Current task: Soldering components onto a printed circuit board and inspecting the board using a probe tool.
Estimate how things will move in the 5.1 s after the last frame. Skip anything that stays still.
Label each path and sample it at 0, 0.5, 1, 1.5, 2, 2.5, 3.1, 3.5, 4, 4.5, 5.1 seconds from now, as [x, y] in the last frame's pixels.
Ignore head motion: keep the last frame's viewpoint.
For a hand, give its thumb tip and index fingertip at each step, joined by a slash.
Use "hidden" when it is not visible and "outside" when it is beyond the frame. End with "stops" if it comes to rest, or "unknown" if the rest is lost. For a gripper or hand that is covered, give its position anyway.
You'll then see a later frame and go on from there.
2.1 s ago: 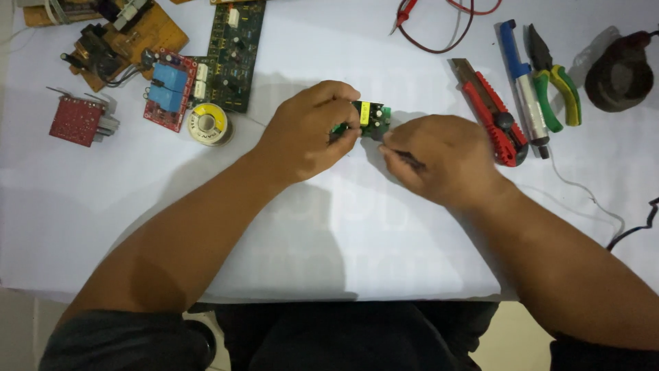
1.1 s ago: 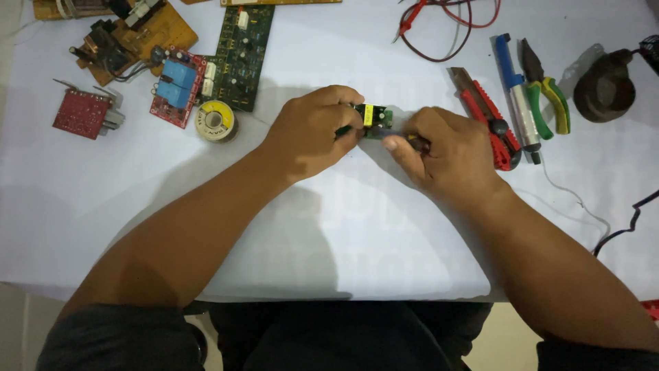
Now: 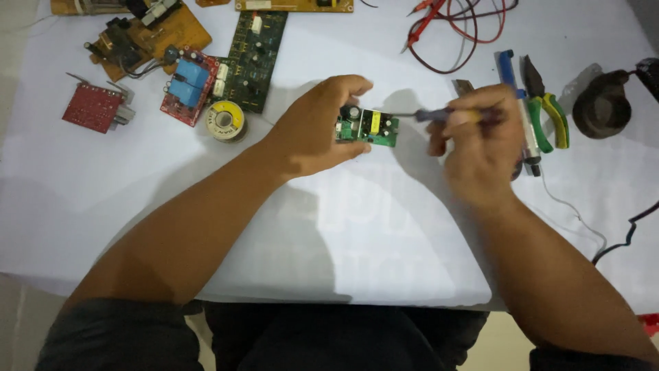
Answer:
small green circuit board with yellow transformer: [368, 126] [364, 125] [367, 126] [366, 126] [366, 126] [366, 126] [366, 125] [366, 124] [365, 122] [365, 121] [371, 108]
purple-handled screwdriver: [438, 114] [408, 108] [395, 103] [398, 102] [387, 99] [390, 101] [391, 103] [469, 81] [451, 96] stops
left hand: [362, 148]/[364, 93] [360, 143]/[363, 106] [368, 114]/[368, 112] [373, 112]/[371, 116] [368, 109]/[368, 114] [367, 108]/[368, 111] [369, 112]/[369, 118] [362, 148]/[371, 105] [356, 137]/[369, 106] [361, 132]/[372, 100] [361, 86]/[335, 114]
right hand: [451, 109]/[453, 109] [421, 103]/[421, 99] [397, 101]/[399, 81] [398, 96]/[409, 93] [406, 93]/[403, 74] [392, 103]/[409, 79] [399, 100]/[398, 87] [486, 59]/[490, 71] [471, 76]/[469, 76] stops

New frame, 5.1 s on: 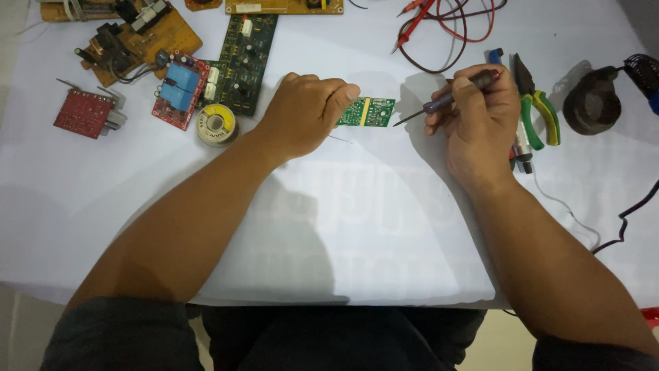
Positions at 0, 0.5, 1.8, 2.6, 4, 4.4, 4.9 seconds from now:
small green circuit board with yellow transformer: [364, 111] [351, 100] [363, 115] [365, 115] [365, 115] [365, 115] [355, 116]
purple-handled screwdriver: [443, 101] [446, 101] [404, 114] [405, 118] [403, 119] [403, 118] [421, 91]
left hand: [352, 90]/[328, 118] [353, 105]/[358, 71] [365, 130]/[375, 116] [371, 121]/[377, 120] [367, 123]/[371, 123] [366, 124]/[372, 121] [338, 141]/[343, 93]
right hand: [462, 78]/[461, 82] [466, 79]/[466, 81] [411, 105]/[417, 104] [404, 109]/[414, 110] [407, 108]/[412, 106] [413, 105]/[417, 112] [429, 102]/[440, 101]

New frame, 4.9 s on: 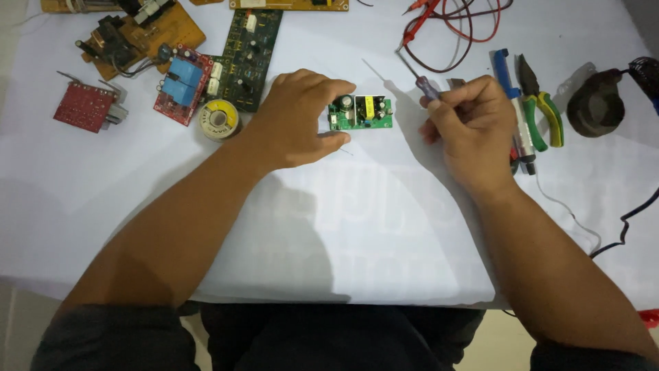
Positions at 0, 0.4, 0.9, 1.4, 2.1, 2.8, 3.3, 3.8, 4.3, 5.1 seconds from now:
small green circuit board with yellow transformer: [360, 112] [362, 116] [372, 115] [378, 114] [383, 114] [368, 119] [366, 117] [375, 110] stops
purple-handled screwdriver: [428, 89] [410, 111] [417, 107] [420, 100] [435, 98] [416, 128] [425, 108] [441, 102] [423, 99] [405, 105]
left hand: [343, 138]/[349, 89] [344, 132]/[353, 95] [349, 104]/[356, 92] [352, 127]/[358, 93] [348, 130]/[358, 94] [359, 142]/[360, 98] [358, 134]/[352, 106] [365, 146]/[378, 108] [372, 131]/[376, 105] [367, 115]/[370, 116]
right hand: [436, 100]/[447, 99] [384, 139]/[392, 98] [390, 112]/[399, 109] [401, 101]/[399, 97] [418, 113]/[415, 101] [408, 126]/[411, 133] [437, 118]/[434, 91] [431, 118]/[435, 93] [434, 84]/[416, 93] [410, 101]/[418, 92]

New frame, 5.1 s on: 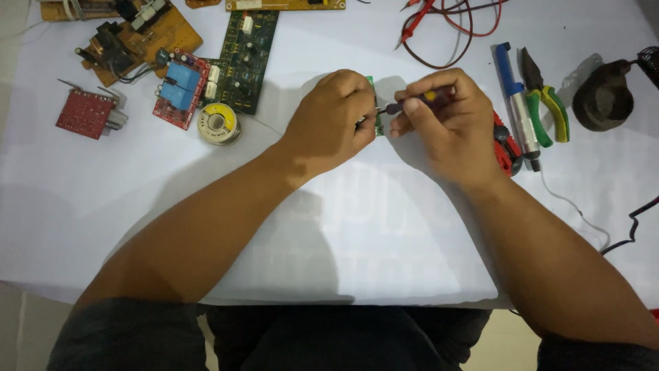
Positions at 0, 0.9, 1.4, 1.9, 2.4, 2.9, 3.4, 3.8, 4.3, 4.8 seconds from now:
purple-handled screwdriver: [404, 104] [401, 106] [403, 106] [408, 105] [423, 101] [432, 87] [429, 91] [450, 91] [503, 106] [498, 115]
red utility knife: [500, 136] [500, 136] [500, 136] [500, 136] [500, 136] [500, 136] [500, 136] [500, 136] [500, 136] [480, 97]
left hand: [366, 115]/[369, 116] [358, 116]/[364, 119] [369, 114]/[361, 123] [370, 116]/[362, 123] [369, 124]/[368, 109] [371, 142]/[373, 85] [358, 132]/[365, 76] [365, 136]/[369, 81] [365, 132]/[369, 94] [355, 110]/[372, 95]
right hand: [408, 99]/[416, 90] [419, 88]/[423, 96] [421, 91]/[423, 91] [431, 94]/[421, 81] [457, 80]/[446, 90] [446, 98]/[436, 70] [437, 96]/[427, 84] [454, 92]/[455, 85] [513, 104]/[504, 114] [467, 100]/[493, 95]

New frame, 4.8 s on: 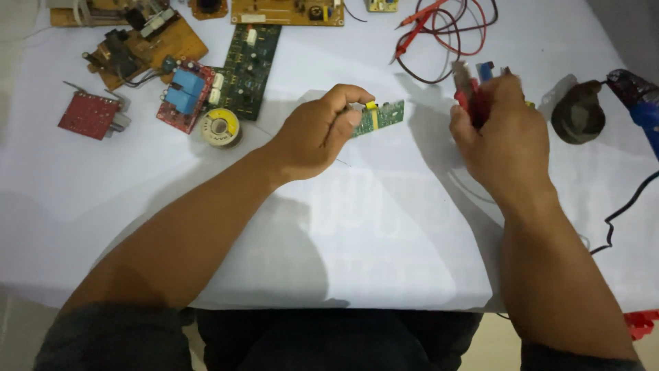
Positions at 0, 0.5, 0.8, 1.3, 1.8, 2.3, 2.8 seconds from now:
small green circuit board with yellow transformer: [373, 117] [373, 136] [374, 128] [368, 131] [373, 120] [364, 129] [368, 136]
red utility knife: [471, 98] [414, 123] [415, 114] [431, 138] [415, 143] [414, 155] [418, 161]
left hand: [354, 115]/[370, 103] [366, 146]/[374, 105] [353, 146]/[366, 110] [346, 146]/[361, 109] [355, 125]/[369, 76] [345, 123]/[378, 86] [363, 142]/[385, 102]
right hand: [457, 110]/[480, 106] [398, 138]/[408, 141] [398, 129]/[411, 129] [420, 118]/[414, 129] [386, 144]/[397, 150] [405, 137]/[389, 151] [393, 131]/[385, 151]

